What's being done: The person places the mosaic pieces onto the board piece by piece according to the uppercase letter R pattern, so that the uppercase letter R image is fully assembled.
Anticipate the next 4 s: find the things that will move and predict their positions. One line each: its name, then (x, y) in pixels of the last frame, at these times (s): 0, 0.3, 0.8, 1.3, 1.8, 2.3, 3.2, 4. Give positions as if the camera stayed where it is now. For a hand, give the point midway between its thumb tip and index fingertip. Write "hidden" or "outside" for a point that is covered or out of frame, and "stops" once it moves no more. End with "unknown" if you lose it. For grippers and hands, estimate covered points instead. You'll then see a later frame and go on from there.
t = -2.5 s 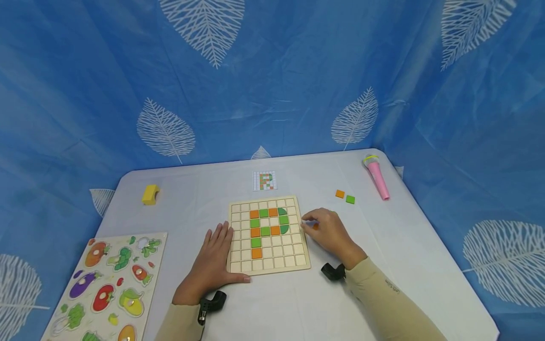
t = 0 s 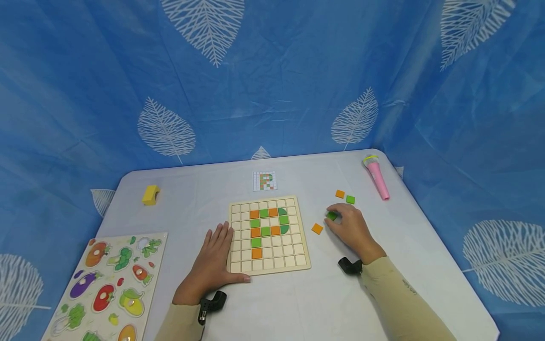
green square mosaic tile: (331, 216) (331, 216) (331, 215) (331, 215) (322, 217) (290, 236) (254, 265) (255, 265)
right hand: (329, 216) (331, 215) (332, 216) (333, 216) (323, 218) (289, 239) (255, 269) (257, 270)

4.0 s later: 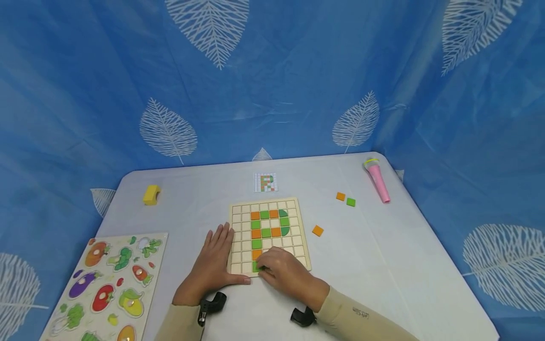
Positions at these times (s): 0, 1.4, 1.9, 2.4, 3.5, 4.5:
right hand: (258, 272) (288, 237) (307, 226) (315, 224) unknown

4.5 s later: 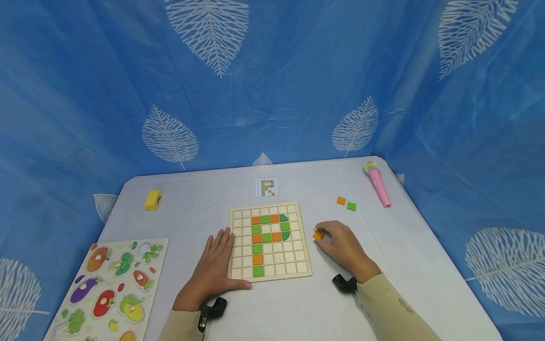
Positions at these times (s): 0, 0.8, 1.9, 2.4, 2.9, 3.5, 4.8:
orange square mosaic tile: (318, 235) (317, 234) (270, 248) stops
right hand: (318, 236) (317, 236) (267, 249) (265, 253) (266, 252) (271, 247) (317, 212)

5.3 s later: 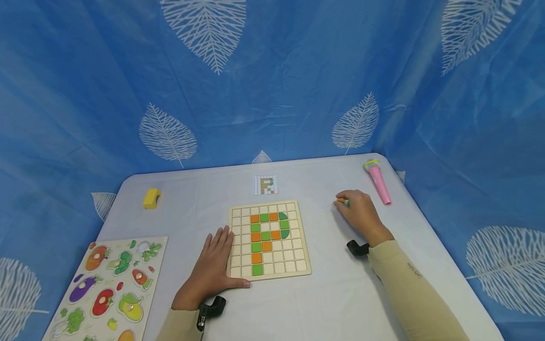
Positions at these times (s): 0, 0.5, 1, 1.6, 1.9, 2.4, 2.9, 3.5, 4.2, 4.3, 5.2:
green square mosaic tile: (347, 203) (351, 203) (352, 203) (353, 203) (353, 203) (353, 203) (350, 201) (328, 208) (300, 226) (293, 232) (279, 255)
right hand: (338, 201) (345, 202) (347, 202) (349, 203) (349, 204) (351, 204) (346, 204) (325, 210) (296, 228) (289, 235) (273, 260)

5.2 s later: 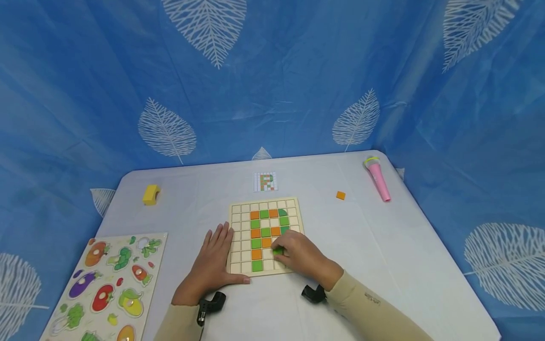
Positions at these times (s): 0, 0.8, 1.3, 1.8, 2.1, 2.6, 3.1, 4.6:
right hand: (273, 256) (278, 253) (293, 229) (304, 218) (307, 215) (313, 210) (321, 205) (335, 195)

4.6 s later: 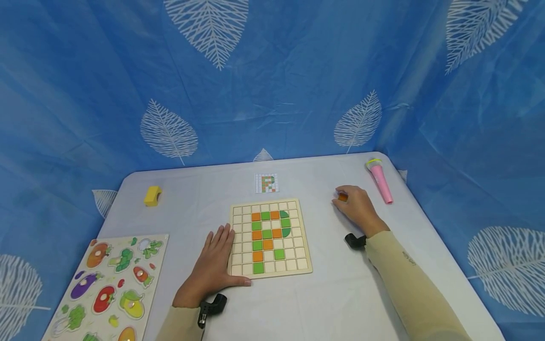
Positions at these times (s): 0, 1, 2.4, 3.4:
orange square mosaic tile: (342, 197) (342, 198) (294, 243) (291, 266)
right hand: (337, 196) (342, 196) (293, 246) (289, 268)

